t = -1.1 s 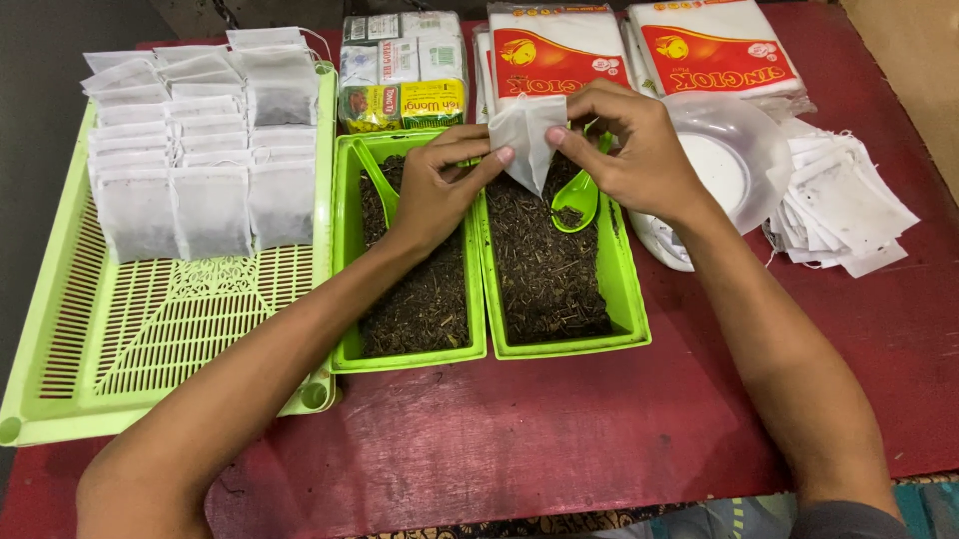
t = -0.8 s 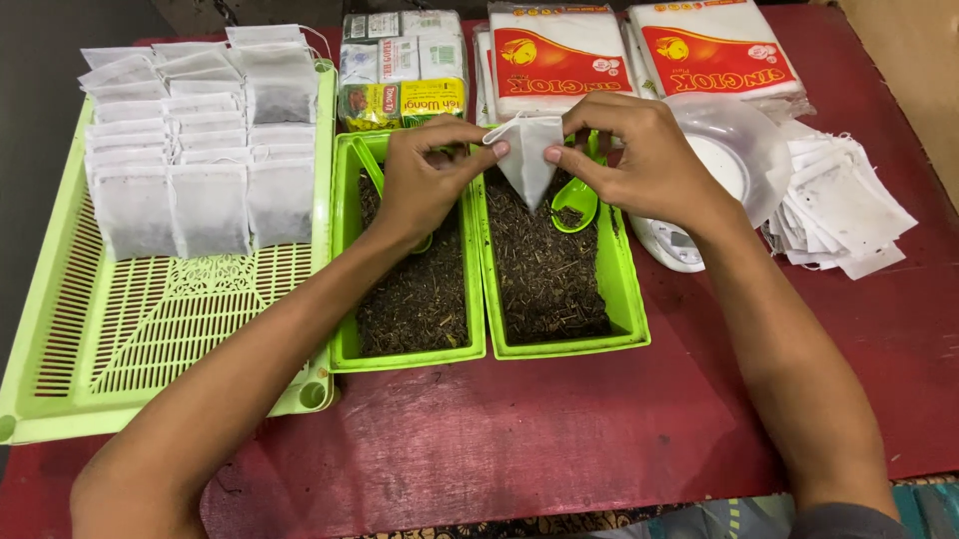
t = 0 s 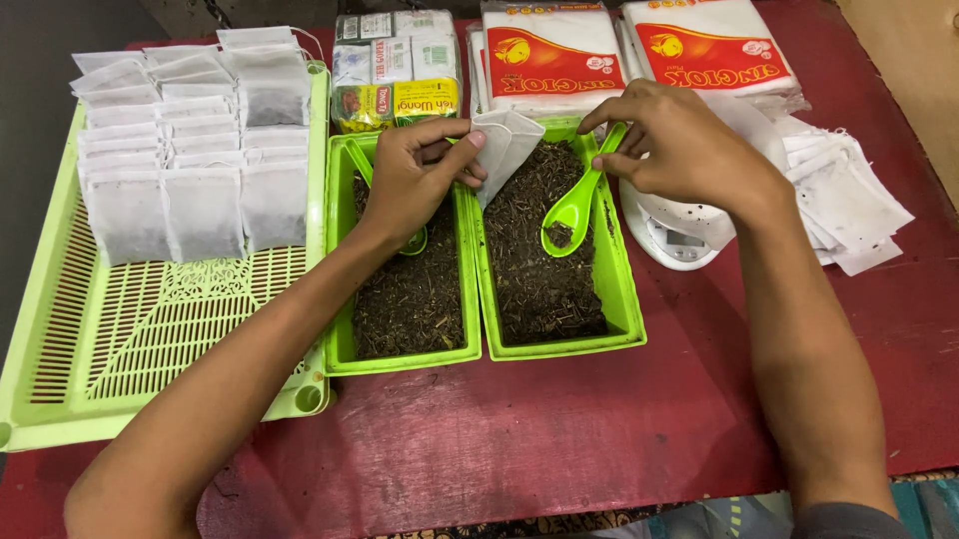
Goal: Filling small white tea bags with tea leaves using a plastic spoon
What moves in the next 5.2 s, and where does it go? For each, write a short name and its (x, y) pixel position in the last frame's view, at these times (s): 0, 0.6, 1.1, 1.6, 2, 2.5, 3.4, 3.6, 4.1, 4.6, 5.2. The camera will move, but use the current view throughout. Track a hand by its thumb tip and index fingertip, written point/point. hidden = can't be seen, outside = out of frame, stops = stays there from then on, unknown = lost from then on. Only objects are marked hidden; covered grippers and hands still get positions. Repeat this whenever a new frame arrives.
small white tea bag: (505, 148) (499, 129) (479, 134) (486, 139) stops
green plastic spoon: (578, 201) (574, 182) (547, 148) (582, 157) (599, 229) (563, 188) (546, 167) (567, 159) (528, 162) (568, 169) (583, 222)
left hand: (482, 140)/(490, 135) (473, 133)/(481, 121) (453, 125)/(457, 108) (462, 136)/(468, 126) (468, 137)/(474, 126) (469, 137)/(477, 133) (468, 137)/(474, 132) (468, 138)/(474, 132) (463, 129)/(469, 117) (466, 132)/(471, 127) (468, 134)/(474, 132)
right hand: (594, 171)/(584, 132) (575, 179)/(558, 173) (562, 158)/(543, 152) (584, 150)/(615, 133) (576, 202)/(633, 201) (556, 176)/(582, 158) (552, 178)/(555, 167) (578, 163)/(578, 156) (548, 179)/(535, 177) (572, 188)/(578, 156) (578, 219)/(637, 202)

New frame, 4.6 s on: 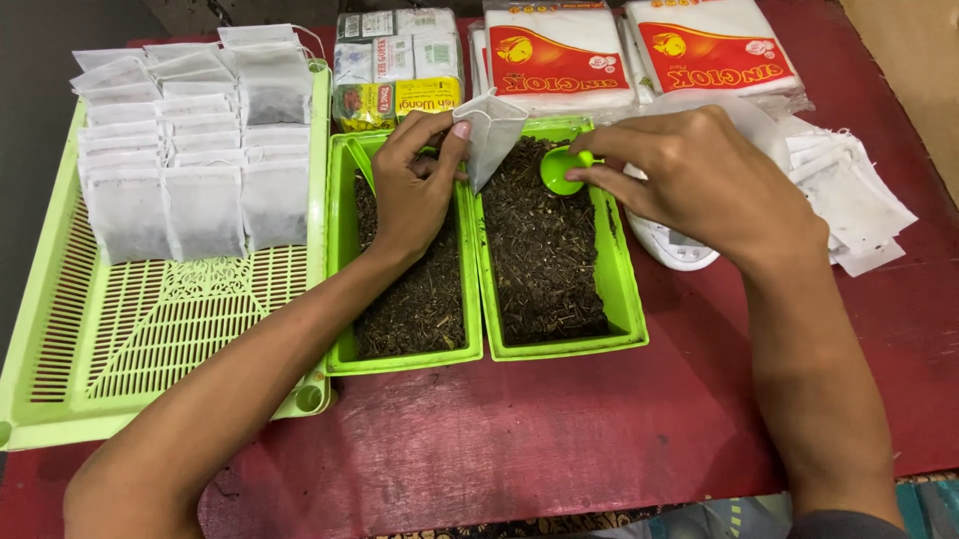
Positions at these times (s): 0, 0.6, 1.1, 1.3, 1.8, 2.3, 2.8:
small white tea bag: (490, 136) (493, 138) (493, 139) (494, 138) (499, 142) (503, 141) (516, 152)
green plastic spoon: (569, 166) (583, 220) (576, 191) (579, 172) (614, 226) (588, 239) (569, 174)
left hand: (466, 129)/(472, 124) (468, 131)/(474, 130) (466, 132)/(472, 128) (467, 136)/(471, 124) (473, 140)/(469, 115) (469, 139)/(475, 118) (487, 147)/(493, 122)
right hand: (573, 185)/(579, 154) (579, 217)/(639, 201) (566, 185)/(615, 162) (578, 163)/(614, 142) (599, 208)/(637, 201) (569, 215)/(579, 201) (560, 178)/(582, 155)

